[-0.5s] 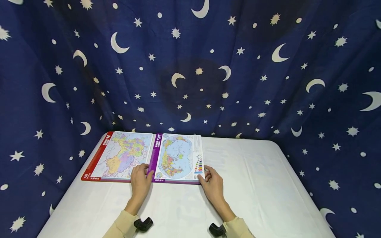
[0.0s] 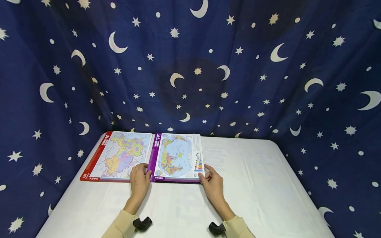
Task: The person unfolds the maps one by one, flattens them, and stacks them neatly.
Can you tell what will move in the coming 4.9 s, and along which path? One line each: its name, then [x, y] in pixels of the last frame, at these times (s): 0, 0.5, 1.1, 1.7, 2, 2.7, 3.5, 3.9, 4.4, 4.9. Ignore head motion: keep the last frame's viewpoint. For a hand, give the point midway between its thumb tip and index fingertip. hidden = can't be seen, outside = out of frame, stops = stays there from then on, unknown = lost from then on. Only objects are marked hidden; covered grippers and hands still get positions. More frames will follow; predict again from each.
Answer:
purple-edged folding world map: [177, 157] [182, 154] [192, 154] [205, 152] [209, 153] [218, 156] [222, 159] stops
right hand: [208, 170] [215, 167] [238, 169] [259, 172] [269, 174] [295, 180] [308, 183] [312, 184] stops

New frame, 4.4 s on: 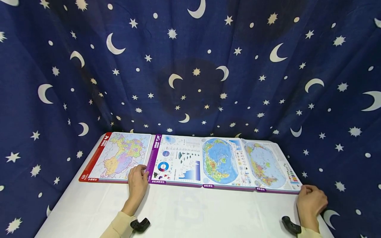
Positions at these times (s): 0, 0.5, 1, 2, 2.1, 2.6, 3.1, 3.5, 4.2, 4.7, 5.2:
left hand: [152, 170] [152, 171] [152, 171] [141, 168] [139, 168] [129, 167] [109, 167] [98, 168] [95, 170] [92, 172] [90, 171]
right hand: [316, 188] [314, 189] [298, 184] [213, 179] [203, 180] [169, 180] [152, 178] [146, 176] [144, 177] [146, 175] [146, 172]

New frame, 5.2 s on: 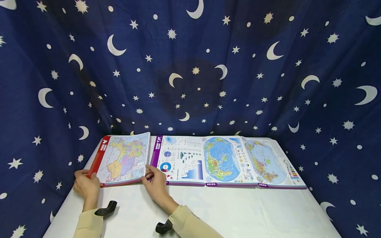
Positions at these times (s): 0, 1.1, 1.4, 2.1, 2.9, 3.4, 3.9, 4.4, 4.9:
red-edged folding China map: [121, 158] [123, 156] [125, 155] [133, 149] [151, 148] [159, 150] [164, 153] [170, 155] [178, 156]
left hand: [93, 174] [93, 174] [96, 173] [96, 174] [96, 173] [96, 173] [96, 173] [100, 172] [105, 171]
right hand: [149, 173] [152, 169] [154, 167] [170, 161] [198, 159] [218, 160] [234, 166] [249, 169] [261, 169]

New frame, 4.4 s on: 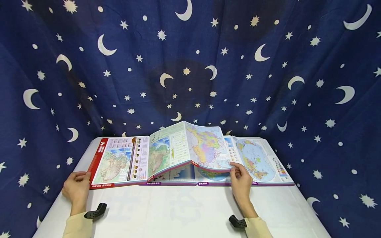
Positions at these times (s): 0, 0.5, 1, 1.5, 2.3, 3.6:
red-edged folding China map: [162, 155] [169, 156] [176, 155] [189, 155] [210, 156] [214, 159]
left hand: [90, 174] [95, 173] [102, 171] [117, 167] [139, 168] [145, 172]
right hand: [239, 167] [251, 167] [262, 165] [277, 167] [299, 173] [302, 178]

